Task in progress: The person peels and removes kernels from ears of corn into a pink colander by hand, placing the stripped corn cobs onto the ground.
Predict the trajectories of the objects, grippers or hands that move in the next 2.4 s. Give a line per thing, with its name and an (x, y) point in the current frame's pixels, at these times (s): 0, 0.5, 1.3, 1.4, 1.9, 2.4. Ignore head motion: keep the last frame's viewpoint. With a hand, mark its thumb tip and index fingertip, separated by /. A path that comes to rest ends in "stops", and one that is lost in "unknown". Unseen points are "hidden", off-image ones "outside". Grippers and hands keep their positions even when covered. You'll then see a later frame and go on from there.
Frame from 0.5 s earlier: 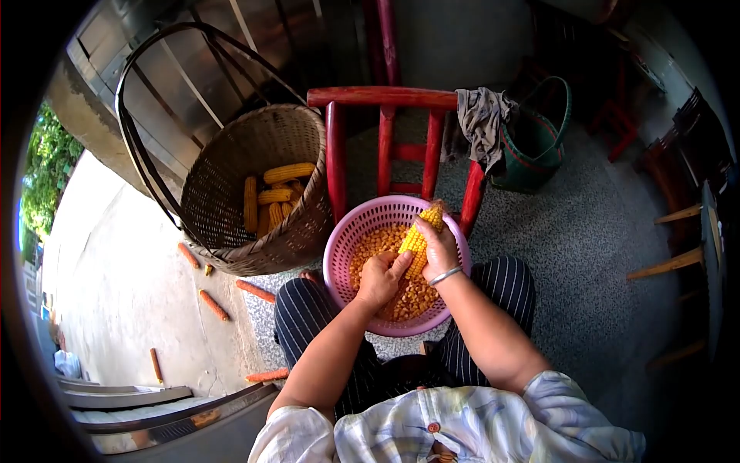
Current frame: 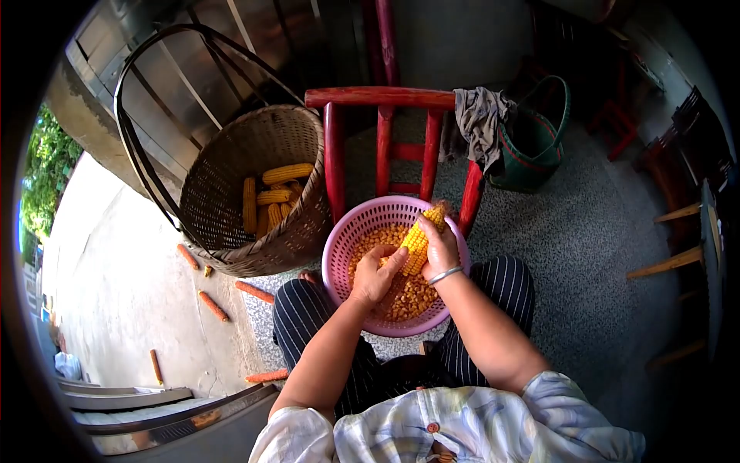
left hand: (401, 251)/(392, 250) (398, 251)/(394, 268) (401, 252)/(397, 264) stops

